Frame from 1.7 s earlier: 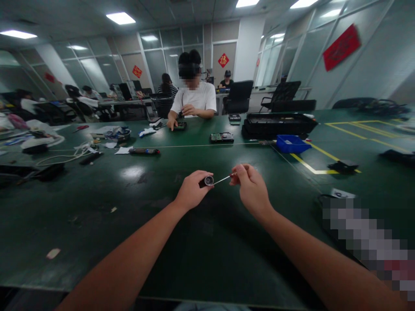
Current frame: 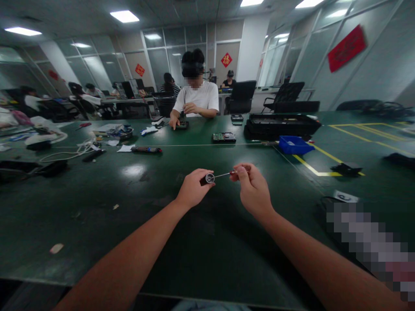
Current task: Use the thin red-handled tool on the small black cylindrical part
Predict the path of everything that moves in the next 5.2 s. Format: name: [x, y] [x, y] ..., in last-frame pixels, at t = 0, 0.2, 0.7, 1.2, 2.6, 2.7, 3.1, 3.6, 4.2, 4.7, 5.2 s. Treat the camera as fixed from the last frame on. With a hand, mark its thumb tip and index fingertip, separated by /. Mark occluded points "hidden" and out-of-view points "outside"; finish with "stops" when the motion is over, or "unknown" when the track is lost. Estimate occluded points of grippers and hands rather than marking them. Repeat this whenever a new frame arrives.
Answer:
right hand: [239, 167]/[234, 168] [234, 170]/[230, 171] [227, 176]/[227, 175] [237, 166]/[231, 170] [229, 173]/[226, 172] [233, 168]/[229, 171] [237, 167]/[233, 170] [236, 169]/[232, 170] [228, 173]/[229, 175] [224, 180]/[225, 180] [239, 166]/[234, 169]

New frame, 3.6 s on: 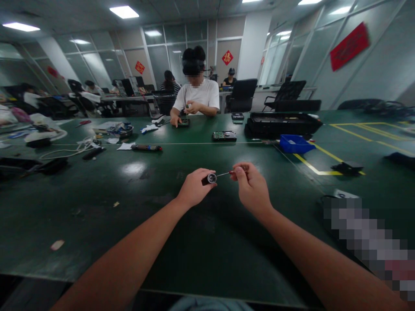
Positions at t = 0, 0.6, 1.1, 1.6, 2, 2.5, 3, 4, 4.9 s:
thin red-handled screwdriver: [231, 173] [230, 174] [229, 177] [233, 173] [235, 170] [237, 206] [226, 188] [231, 178] [228, 173]
small round metal insert: [212, 178] [211, 179] [212, 178] [211, 178] [198, 210] hidden hidden [214, 181] [208, 175]
left hand: [215, 184]/[217, 173] [215, 185]/[217, 174] [215, 184]/[216, 174] [213, 183]/[216, 171] [212, 183]/[214, 172] [208, 179]/[210, 169] [213, 182]/[215, 173] [217, 186]/[221, 177] [212, 180]/[212, 170]
right hand: [237, 167]/[233, 168] [230, 171]/[230, 173] [225, 178]/[226, 178] [240, 164]/[235, 167] [244, 166]/[239, 166] [196, 211]/[195, 204] [215, 188]/[211, 186] [225, 177]/[223, 171] [229, 173]/[227, 166]

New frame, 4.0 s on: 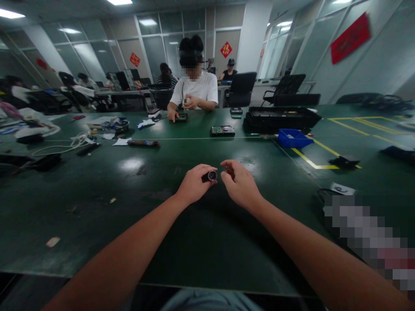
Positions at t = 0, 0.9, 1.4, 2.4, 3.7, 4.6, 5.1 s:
small black cylinder with silver rim: [209, 176] [203, 170] stops
small round metal insert: [212, 175] [206, 169] stops
left hand: [215, 181]/[219, 171] [210, 175]/[210, 164] [211, 177]/[212, 166] stops
right hand: [223, 171]/[220, 165] [227, 167]/[225, 160] [226, 167]/[225, 162] [216, 174]/[228, 180] [232, 163]/[228, 162] [229, 166]/[226, 165] [231, 165]/[228, 162]

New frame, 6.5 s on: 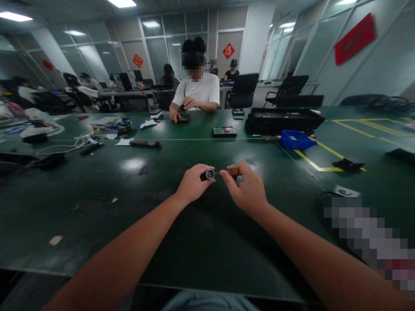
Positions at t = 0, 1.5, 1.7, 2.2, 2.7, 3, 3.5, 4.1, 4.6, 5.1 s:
right hand: [224, 172]/[228, 173] [222, 171]/[231, 176] [222, 172]/[229, 175] [231, 166]/[228, 165] [242, 157]/[237, 161] [230, 166]/[227, 166] [227, 170]/[225, 169] [240, 157]/[234, 163] [234, 162]/[230, 164] [228, 170]/[225, 168]

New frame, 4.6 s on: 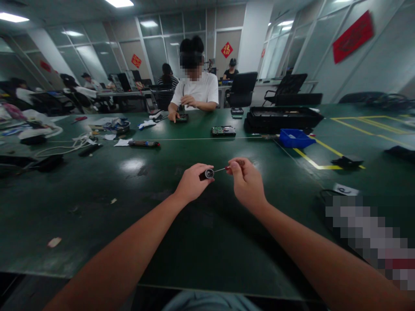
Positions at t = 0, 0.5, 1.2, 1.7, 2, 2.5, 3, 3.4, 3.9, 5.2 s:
right hand: [233, 161]/[229, 163] [226, 169]/[224, 167] [240, 155]/[236, 161] [230, 163]/[228, 164] [223, 167]/[228, 173] [229, 167]/[223, 166] [231, 163]/[229, 165] [241, 156]/[237, 163] [228, 164]/[228, 166] [239, 159]/[234, 163]

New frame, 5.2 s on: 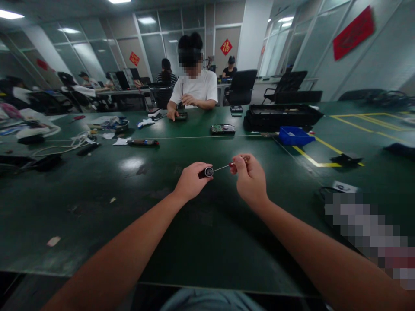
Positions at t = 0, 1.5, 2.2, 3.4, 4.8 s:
small black cylinder with silver rim: [206, 172] [209, 177] [204, 170] [211, 178] [212, 179]
thin red-handled screwdriver: [231, 164] [228, 169] [230, 171] stops
small round metal insert: [209, 172] [213, 176] [223, 185] [215, 177] [216, 179]
left hand: [212, 177]/[214, 167] [211, 180]/[217, 172] [209, 175]/[211, 165] [218, 182]/[222, 173] [215, 182]/[222, 173]
right hand: [238, 157]/[234, 160] [225, 166]/[223, 166] [229, 170]/[226, 172] [217, 177]/[220, 168] [220, 175]/[220, 167]

